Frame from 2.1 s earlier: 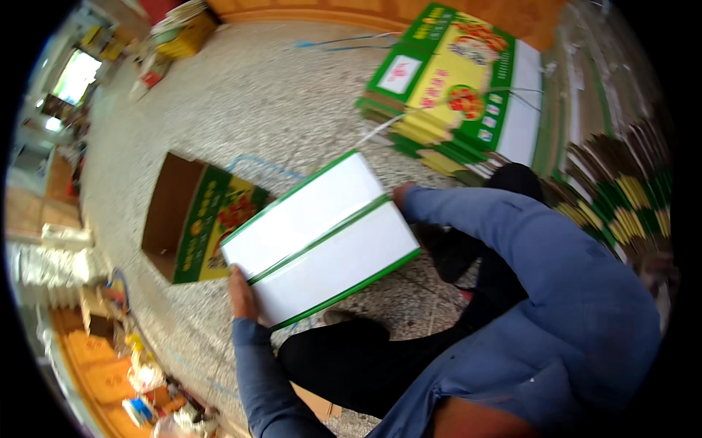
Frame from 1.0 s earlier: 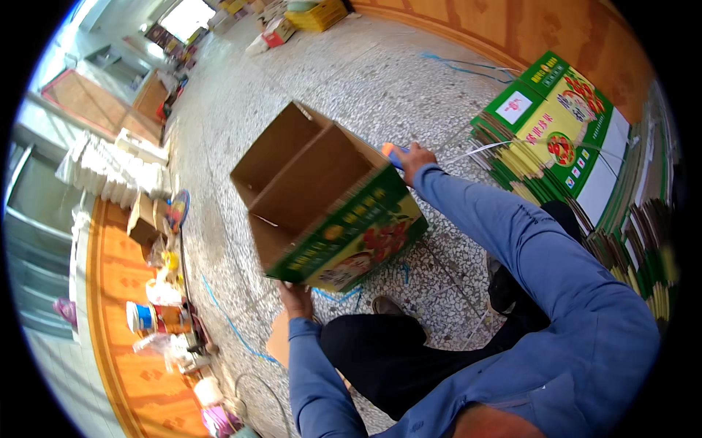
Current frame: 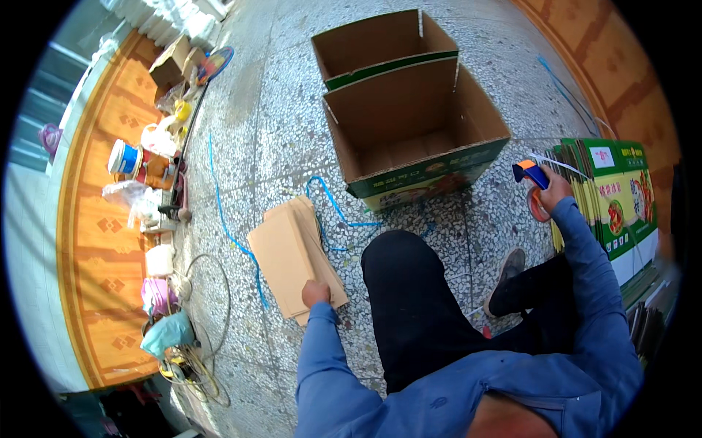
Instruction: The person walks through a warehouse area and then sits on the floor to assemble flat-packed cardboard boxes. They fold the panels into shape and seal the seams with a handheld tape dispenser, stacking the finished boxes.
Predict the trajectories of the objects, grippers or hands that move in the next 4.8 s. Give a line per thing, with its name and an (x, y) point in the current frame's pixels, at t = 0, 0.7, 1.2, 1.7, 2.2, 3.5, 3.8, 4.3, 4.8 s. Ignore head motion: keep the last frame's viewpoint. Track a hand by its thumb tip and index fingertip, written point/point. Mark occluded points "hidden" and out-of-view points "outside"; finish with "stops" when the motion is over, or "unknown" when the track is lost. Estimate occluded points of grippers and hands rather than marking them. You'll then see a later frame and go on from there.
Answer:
green and yellow printed cardboard box: (412, 136) (412, 136) (412, 136) (400, 139) (404, 139) (375, 11) (387, 20) (375, 29) (356, 35)
blue and orange tape dispenser: (534, 186) (574, 165) (574, 160) (494, 236) (488, 257) stops
plain brown cardboard sheet: (283, 261) (474, 105) (464, 135) (464, 135) (464, 135) hidden hidden hidden hidden
left hand: (320, 285)/(313, 286) (349, 143)/(360, 133) (335, 150)/(315, 140) (329, 171)/(319, 176) (329, 181)/(321, 189) outside outside (273, 17)/(269, 21) (275, 17)/(276, 17)
right hand: (541, 187)/(543, 165) (544, 174)/(550, 152) (546, 173)/(552, 157) (486, 243)/(494, 245) (492, 138)/(491, 135) (484, 3)/outside (486, 12)/(486, 11) (463, 7)/(466, 9) (476, 30)/(481, 29)

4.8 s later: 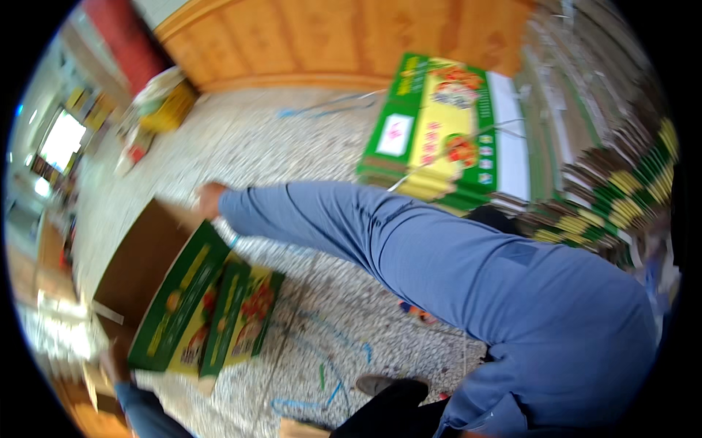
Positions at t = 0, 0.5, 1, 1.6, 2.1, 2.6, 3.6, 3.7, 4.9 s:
green and yellow printed cardboard box: (448, 129) (448, 129) (448, 129) (450, 127) (452, 124) (437, 144) (389, 235) (385, 237) (341, 318)
left hand: (118, 346)/(119, 344) (223, 362)/(224, 359) (324, 255)/(324, 257) (371, 155)/(362, 155) (366, 155)/(358, 155) (368, 222)/(357, 219) (342, 332)/(346, 328) (341, 335)/(345, 331) (348, 288)/(329, 296)
right hand: (207, 214)/(210, 203) (465, 196)/(465, 168) (506, 212)/(508, 195) (512, 210)/(510, 190) (511, 211)/(509, 189) (506, 213)/(499, 202) (432, 162)/(430, 152) (429, 164)/(428, 154) (413, 349)/(410, 329)

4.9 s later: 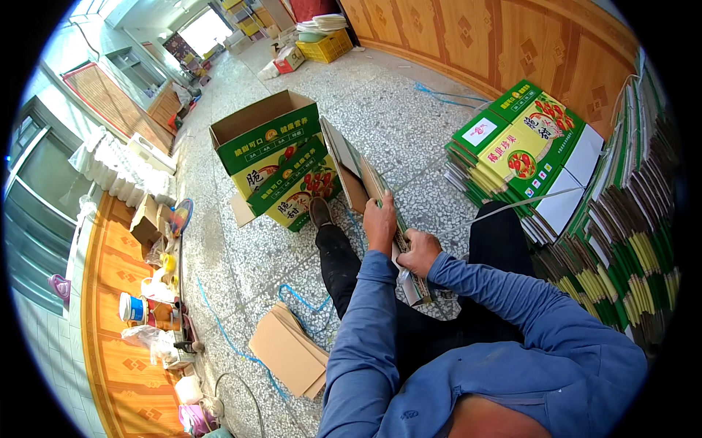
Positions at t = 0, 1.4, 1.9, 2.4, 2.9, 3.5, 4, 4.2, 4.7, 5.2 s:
green and yellow printed cardboard box: (371, 203) (399, 200) (363, 232) (358, 234) (356, 234) (350, 232) (352, 225) (355, 223) (341, 244) (358, 239)
left hand: (388, 192)/(375, 199) (346, 217)/(339, 221) (348, 316)/(337, 322) (335, 304)/(321, 309) (324, 301)/(314, 306) (376, 267)/(358, 278) (338, 204)/(323, 195) (316, 183)/(303, 171) (337, 222)/(334, 214) (293, 196)/(299, 193)
right hand: (400, 256)/(409, 244) (434, 191)/(437, 190) (387, 171)/(389, 171) (386, 179)/(388, 179) (384, 180)/(387, 179) (383, 182)/(385, 178) (385, 183)/(386, 180) (388, 181)/(387, 176) (347, 222)/(351, 209) (362, 219)/(364, 201)

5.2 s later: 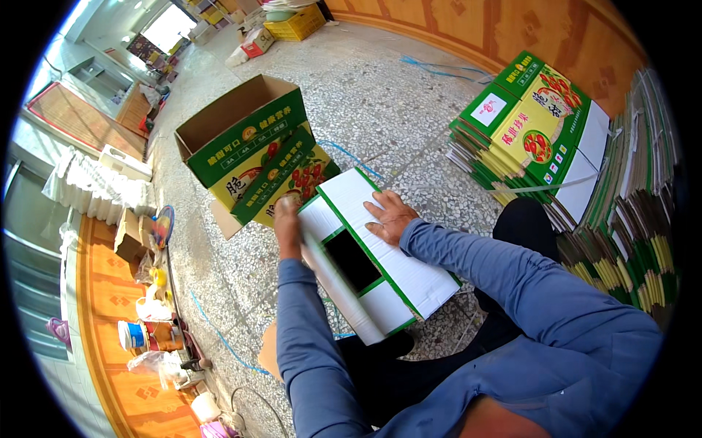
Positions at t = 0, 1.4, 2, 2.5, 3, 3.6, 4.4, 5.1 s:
blue and orange tape dispenser: hidden (445, 253) (440, 214) (382, 184) (336, 236) (337, 233) (332, 236) (340, 232)
right hand: (371, 224)/(370, 201) (448, 223)/(450, 220) (450, 208)/(451, 204) (399, 175)/(383, 161) (364, 242)/(340, 220) (364, 238)/(341, 218) (367, 225)/(336, 222) (371, 237)/(342, 226)

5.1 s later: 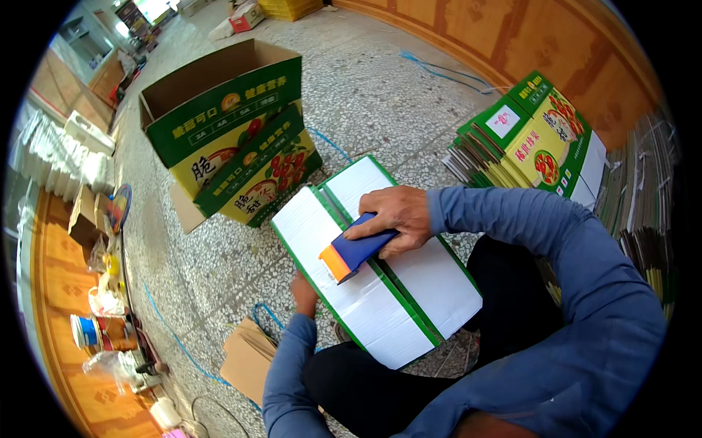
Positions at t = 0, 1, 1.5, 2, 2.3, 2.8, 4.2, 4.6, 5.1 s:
green and yellow printed cardboard box: (375, 263) (388, 261) (391, 259) (387, 263) (377, 264) (368, 261) (350, 266) (350, 266) (368, 247)
blue and orange tape dispenser: (355, 249) (420, 205) (440, 209) (490, 254) (478, 283) (411, 165) (327, 263) (315, 273) (314, 273)
left hand: (304, 263)/(301, 260) (339, 208)/(308, 189) (339, 206)/(307, 190) (339, 202)/(306, 187) (335, 200)/(302, 188) (290, 266)/(267, 284) (296, 252)/(313, 260) (229, 284)/(239, 294) (292, 281)/(297, 280)
right hand: (385, 253)/(351, 237) (438, 203)/(409, 200) (451, 202)/(436, 200) (496, 267)/(493, 246) (477, 289)/(480, 271) (425, 167)/(421, 148) (358, 259)/(330, 237) (347, 267)/(316, 248) (344, 268)/(311, 250)

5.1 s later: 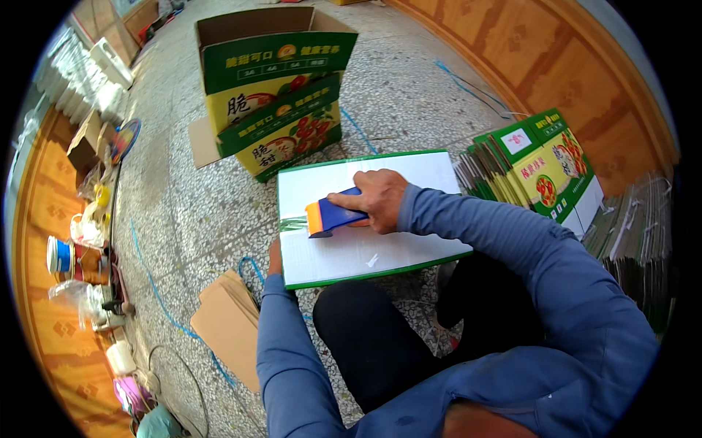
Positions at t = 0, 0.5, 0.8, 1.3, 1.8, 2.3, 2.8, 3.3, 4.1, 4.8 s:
green and yellow printed cardboard box: (373, 219) (383, 215) (385, 215) (389, 216) (393, 210) (384, 216) (384, 288) (361, 210) (352, 194) (342, 201)
blue and orange tape dispenser: (337, 214) (365, 204) (469, 189) (479, 197) (457, 244) hidden hidden hidden (466, 265) hidden
plain brown cardboard sheet: (228, 332) (228, 332) (228, 332) (228, 332) (228, 332) (228, 332) (228, 332) (228, 332) (235, 340) (182, 303)
left hand: (289, 239)/(293, 240) (276, 198)/(272, 211) (270, 198)/(269, 211) (266, 199)/(266, 209) (267, 202)/(273, 210) (272, 204)/(273, 220) (275, 258)/(297, 258) (242, 256)/(269, 239) (281, 350)/(262, 360) (221, 365)/(216, 358)
right hand: (359, 221)/(334, 197) (386, 214)/(361, 195) (489, 196)/(474, 177) (490, 199)/(477, 189) (465, 251)/(467, 245) (453, 164)/(449, 166) (441, 217)/(428, 222) (458, 180)/(439, 177) (440, 207)/(437, 197) (423, 213)/(428, 200)

